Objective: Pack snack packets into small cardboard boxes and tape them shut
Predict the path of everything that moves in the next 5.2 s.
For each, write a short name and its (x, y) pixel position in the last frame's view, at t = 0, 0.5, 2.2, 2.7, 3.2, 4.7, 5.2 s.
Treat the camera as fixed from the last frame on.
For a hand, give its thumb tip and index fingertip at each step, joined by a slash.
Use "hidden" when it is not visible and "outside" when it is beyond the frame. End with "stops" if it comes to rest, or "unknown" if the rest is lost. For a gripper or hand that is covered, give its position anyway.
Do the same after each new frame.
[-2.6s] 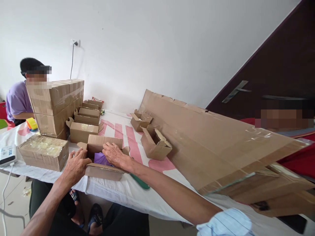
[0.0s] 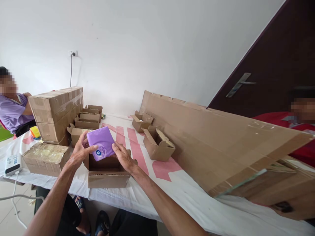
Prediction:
purple packet: (101, 143) (103, 145) (101, 140) (101, 140) (109, 141) (112, 139) (81, 137)
left hand: (99, 145)/(90, 130) (101, 151)/(99, 131) (97, 143)/(97, 135) (97, 143)/(96, 135) (101, 148)/(100, 136) (107, 148)/(102, 130) (81, 143)/(73, 134)
right hand: (110, 143)/(105, 141) (110, 144)/(109, 136) (107, 143)/(105, 139) (106, 143)/(104, 140) unknown

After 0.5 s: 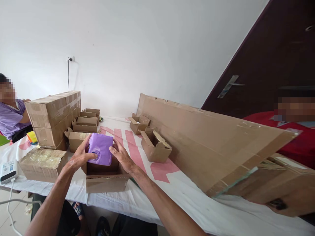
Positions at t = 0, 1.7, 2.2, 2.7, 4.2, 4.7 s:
purple packet: (100, 149) (99, 144) (99, 144) (107, 144) (109, 142) (79, 141)
left hand: (98, 155)/(96, 134) (94, 147)/(95, 138) (94, 146)/(94, 138) (98, 151)/(97, 140) (104, 151)/(99, 134) (79, 147)/(71, 138)
right hand: (107, 148)/(107, 139) (105, 146)/(103, 142) (104, 146)/(101, 143) unknown

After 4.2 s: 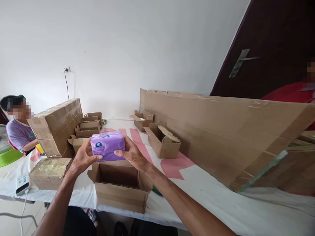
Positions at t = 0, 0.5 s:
purple packet: (108, 146) (81, 148)
left hand: (104, 156)/(99, 139) (82, 154)/(74, 146)
right hand: (114, 151)/(115, 139) (133, 153)/(133, 148)

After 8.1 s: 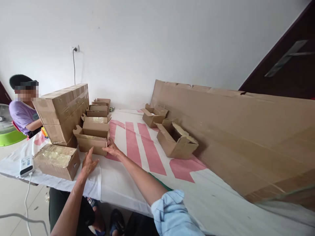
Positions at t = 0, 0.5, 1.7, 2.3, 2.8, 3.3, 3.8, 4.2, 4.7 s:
small cardboard box with taped flaps: (57, 161) (57, 161) (60, 164) (76, 167) (100, 172) (106, 173) (112, 174) (116, 176) (118, 178)
green utility knife: (159, 182) (159, 182) (153, 183) (155, 184) (152, 182) (141, 177) (141, 179) (148, 182) (141, 173)
left hand: (97, 160)/(93, 147) (99, 150)/(91, 139) (65, 150)/(65, 146) (62, 156)/(59, 153) (81, 166)/(81, 162) (86, 167)/(86, 167) (93, 173)/(94, 168) (97, 176)/(99, 169) (99, 184)/(100, 171)

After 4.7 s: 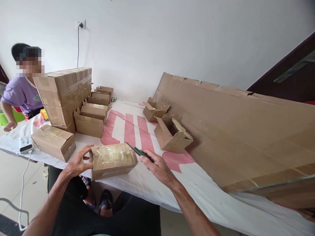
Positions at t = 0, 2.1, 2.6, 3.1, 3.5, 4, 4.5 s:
green utility knife: (141, 153) hidden (142, 150) (150, 152) (150, 145) (120, 150) (126, 153)
left hand: (95, 164)/(98, 153) (93, 160)/(97, 152) (96, 159)/(101, 152) (98, 163)/(102, 150) (100, 165)/(104, 151) (100, 167)/(105, 154) (101, 167)/(106, 153)

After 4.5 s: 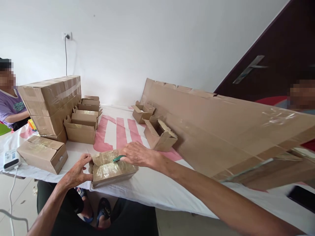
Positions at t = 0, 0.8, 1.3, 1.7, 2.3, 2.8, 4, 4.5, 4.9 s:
small cardboard box with taped flaps: (112, 169) (116, 170) (116, 170) (113, 168) (113, 166) (111, 165) (109, 167) (109, 165) (108, 165)
green utility knife: (118, 159) (137, 169) (152, 178) stops
left hand: (94, 177)/(99, 161) (100, 178)/(99, 149) (100, 167)/(97, 153) (97, 147)/(96, 147) (96, 142)/(96, 145) (99, 141)/(98, 143) (93, 173)/(92, 153) (100, 178)/(101, 163) (102, 178)/(99, 166)
right hand: (121, 158)/(121, 161) (137, 173)/(135, 169) (126, 149)/(125, 143) (123, 143)/(124, 148) (121, 140)/(126, 146) (119, 142)/(119, 144) (115, 146)/(119, 150) (110, 144)/(115, 149) (115, 159)/(112, 143)

